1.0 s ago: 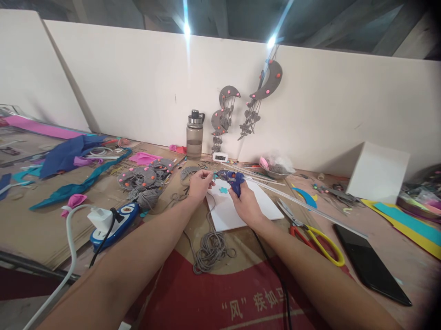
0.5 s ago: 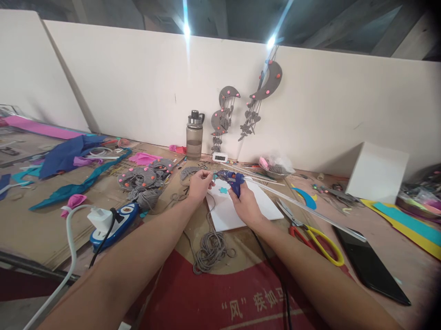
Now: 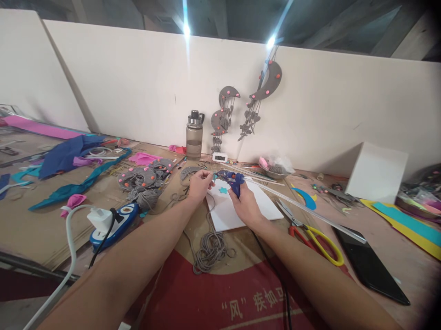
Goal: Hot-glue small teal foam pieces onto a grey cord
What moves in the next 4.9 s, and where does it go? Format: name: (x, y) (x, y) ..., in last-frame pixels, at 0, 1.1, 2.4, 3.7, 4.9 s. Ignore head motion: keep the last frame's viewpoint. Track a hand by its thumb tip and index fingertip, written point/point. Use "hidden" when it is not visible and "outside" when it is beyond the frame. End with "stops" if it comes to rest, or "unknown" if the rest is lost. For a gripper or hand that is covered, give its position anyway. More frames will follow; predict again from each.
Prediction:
blue hot glue gun: (234, 180) (234, 179) (233, 180) (257, 190) (257, 190)
small teal foam piece: (214, 176) (214, 177) (214, 176) (223, 168) (224, 171)
left hand: (214, 174)/(212, 176) (214, 174)/(212, 176) (214, 174)/(212, 176) (221, 168)/(221, 169) (225, 168)/(222, 170)
right hand: (231, 189)/(232, 181) (231, 189)/(233, 179) (231, 189)/(233, 181) (225, 171)/(228, 166) (229, 171)/(229, 171)

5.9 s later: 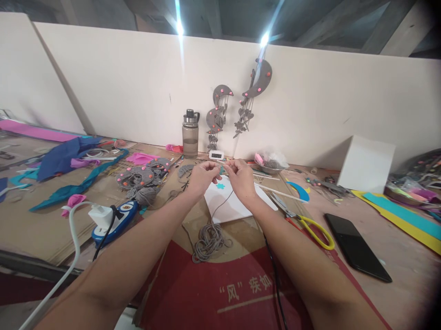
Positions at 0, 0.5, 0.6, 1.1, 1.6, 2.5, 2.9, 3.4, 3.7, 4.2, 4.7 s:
small teal foam piece: (223, 170) (223, 170) (223, 170) (222, 172) (222, 172) (222, 171) (222, 171) (220, 176) (222, 176) (219, 177) (217, 179)
left hand: (222, 168)/(221, 170) (222, 169)/(221, 170) (222, 170)/(221, 170) (221, 171)/(222, 170) (222, 172)/(221, 173) (221, 172)/(220, 174) (219, 174)/(220, 174) (219, 177)/(219, 178) (225, 177)/(222, 175) (220, 179)/(217, 180) (221, 179)/(219, 181)
right hand: (226, 165)/(225, 167) (224, 167)/(225, 170) (224, 167)/(225, 171) (226, 169)/(227, 173) (223, 171)/(225, 174) (222, 171)/(224, 173) (222, 173)/(223, 175) (221, 175)/(223, 178) (224, 173)/(225, 177) (224, 176)/(224, 179) (221, 178)/(221, 180)

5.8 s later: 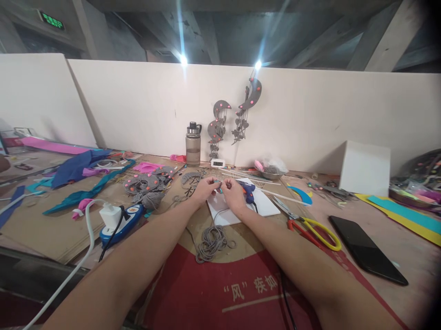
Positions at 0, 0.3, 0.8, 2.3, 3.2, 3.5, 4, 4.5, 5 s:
blue hot glue gun: (248, 191) (248, 191) (248, 191) (248, 191) (248, 191) (248, 191) (244, 187) (251, 183) (238, 157)
small teal foam piece: (220, 183) (220, 184) (221, 183) (220, 178) (207, 168) (202, 165) (202, 162) (205, 163) (207, 164)
left hand: (223, 183)/(221, 185) (223, 184)/(222, 186) (221, 184)/(222, 184) (217, 181)/(219, 183) (206, 166)/(205, 166) (201, 163)/(199, 163) (201, 160)/(199, 160) (203, 162)/(202, 162) (206, 162)/(206, 163)
right hand: (223, 183)/(222, 185) (223, 183)/(222, 185) (223, 183)/(222, 184) (222, 181)/(223, 180) (216, 182)/(214, 184) (209, 182)/(211, 192) (242, 192)/(253, 198) (245, 184)/(248, 185) (235, 169)/(238, 167)

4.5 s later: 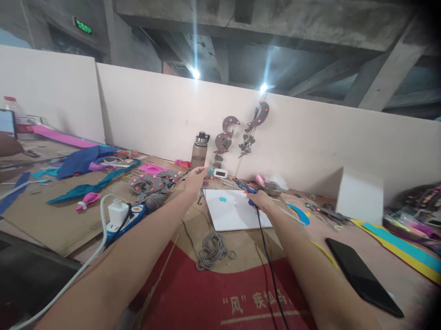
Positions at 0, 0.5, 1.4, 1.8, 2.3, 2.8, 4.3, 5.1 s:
blue hot glue gun: (252, 196) (244, 170) (233, 173) stops
right hand: (247, 196)/(249, 198) (240, 181)/(242, 179) (230, 183)/(234, 174) (230, 183)/(233, 176) stops

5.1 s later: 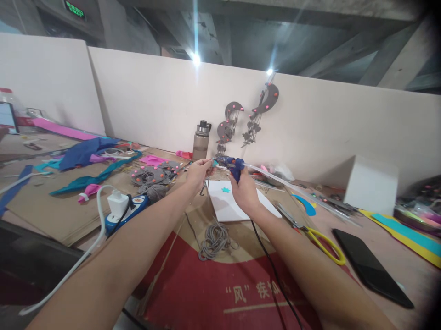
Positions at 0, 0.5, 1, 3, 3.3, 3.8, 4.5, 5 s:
blue hot glue gun: (234, 165) (234, 165) (234, 165) (252, 182) (260, 191) stops
small teal foam piece: (215, 162) (215, 162) (214, 164) (218, 163) (220, 164) (227, 169) (233, 170) (232, 169)
left hand: (215, 160)/(213, 162) (215, 160)/(213, 162) (216, 160)/(213, 163) (217, 164)/(216, 163) (219, 166)/(219, 165) (227, 172)/(229, 169) (233, 170)/(233, 168) (232, 168)/(230, 169)
right hand: (232, 176)/(235, 168) (232, 176)/(235, 168) (232, 176)/(235, 168) (247, 188)/(250, 193) (246, 177)/(245, 181) (229, 171)/(232, 174) (236, 170)/(235, 173) (234, 171)/(232, 174)

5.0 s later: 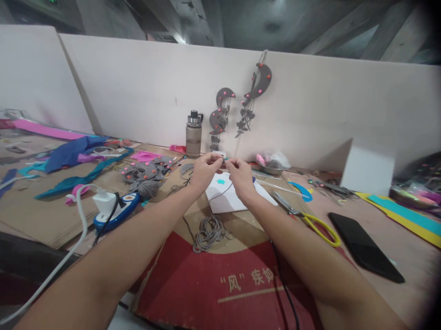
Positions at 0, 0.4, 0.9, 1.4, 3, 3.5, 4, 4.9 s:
small teal foam piece: (225, 159) (225, 160) (225, 161) (226, 163) (225, 163) (226, 164) (226, 163) (208, 171)
left hand: (224, 159)/(223, 160) (224, 159)/(222, 160) (225, 160)/(222, 161) (225, 161)/(223, 161) (223, 162)/(220, 165) (227, 163)/(225, 165) (227, 164)/(223, 165) (210, 170)/(206, 171)

